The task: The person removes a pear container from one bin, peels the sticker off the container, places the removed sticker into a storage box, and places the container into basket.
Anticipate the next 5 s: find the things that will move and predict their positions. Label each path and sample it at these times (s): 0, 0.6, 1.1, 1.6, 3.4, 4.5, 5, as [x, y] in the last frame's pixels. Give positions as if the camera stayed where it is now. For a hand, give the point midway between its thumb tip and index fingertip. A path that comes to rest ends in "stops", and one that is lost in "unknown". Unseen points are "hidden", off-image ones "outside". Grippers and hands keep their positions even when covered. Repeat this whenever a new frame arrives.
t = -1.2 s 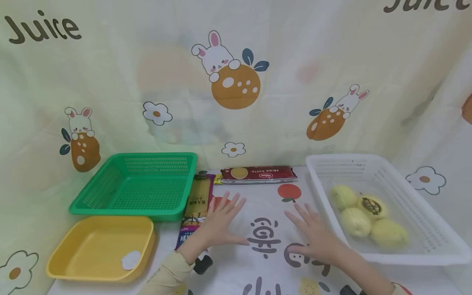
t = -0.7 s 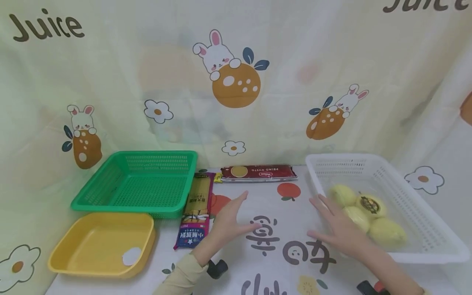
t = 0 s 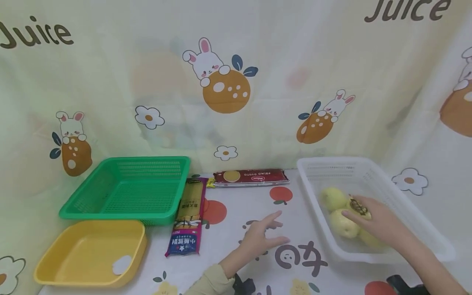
left hand: [292, 222] [310, 229] [321, 225] [329, 228] [334, 229] stops
right hand: [352, 202] [366, 200] unknown

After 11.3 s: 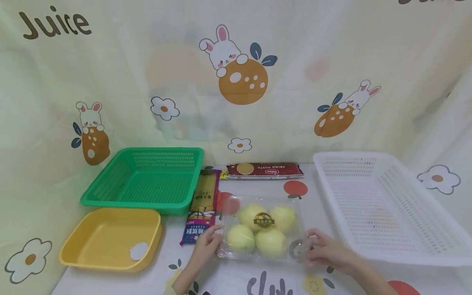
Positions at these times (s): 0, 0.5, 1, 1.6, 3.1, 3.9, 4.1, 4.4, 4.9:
right hand: [311, 245] [312, 241] [311, 240] [273, 221] [263, 220] [262, 221] [263, 220] stops

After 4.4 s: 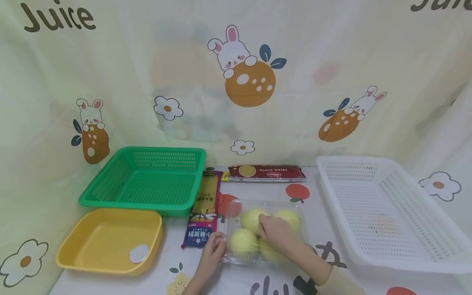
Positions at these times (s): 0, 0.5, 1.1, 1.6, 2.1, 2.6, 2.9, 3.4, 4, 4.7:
round black and gold sticker: hidden hidden [265, 225] [267, 223] [271, 221] [275, 221] [278, 221] [285, 221] [278, 217] [233, 210]
left hand: [233, 235] [234, 237] [234, 239] [234, 238] [234, 239] [235, 238] [235, 239] [234, 238] [227, 234] [184, 223]
right hand: [269, 224] [271, 223] [273, 222] [276, 221] [283, 221] [289, 222] [294, 222] [301, 219] [294, 216] [250, 209]

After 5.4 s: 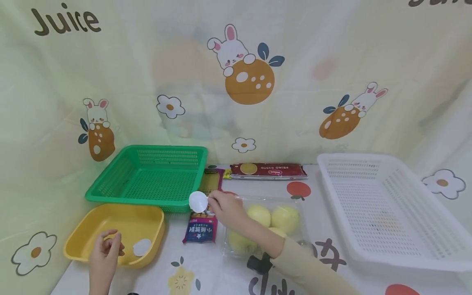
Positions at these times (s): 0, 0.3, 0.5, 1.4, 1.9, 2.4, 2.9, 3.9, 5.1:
round black and gold sticker: [198, 202] [186, 201] [176, 201] [157, 221] [151, 229] [153, 233] [145, 242] stops
left hand: [131, 229] [118, 234] [114, 237] [109, 252] [108, 252] [109, 252] [109, 251] [115, 242] [201, 215]
right hand: [216, 200] [204, 200] [195, 200] [176, 217] [171, 224] [165, 230] [162, 230] [189, 224] [297, 210]

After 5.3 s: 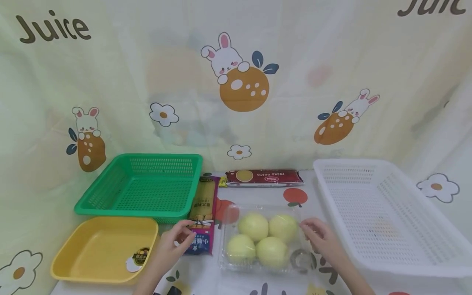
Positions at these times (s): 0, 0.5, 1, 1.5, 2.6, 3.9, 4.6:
clear plastic box of pears: [263, 238] [263, 238] [263, 238] [263, 238] [263, 227] [187, 172] [160, 171]
left hand: [205, 227] [225, 237] [229, 244] [232, 243] [231, 230] [156, 177] [130, 176]
right hand: [306, 223] [311, 237] [312, 242] [311, 242] [314, 228] [235, 176] [203, 180]

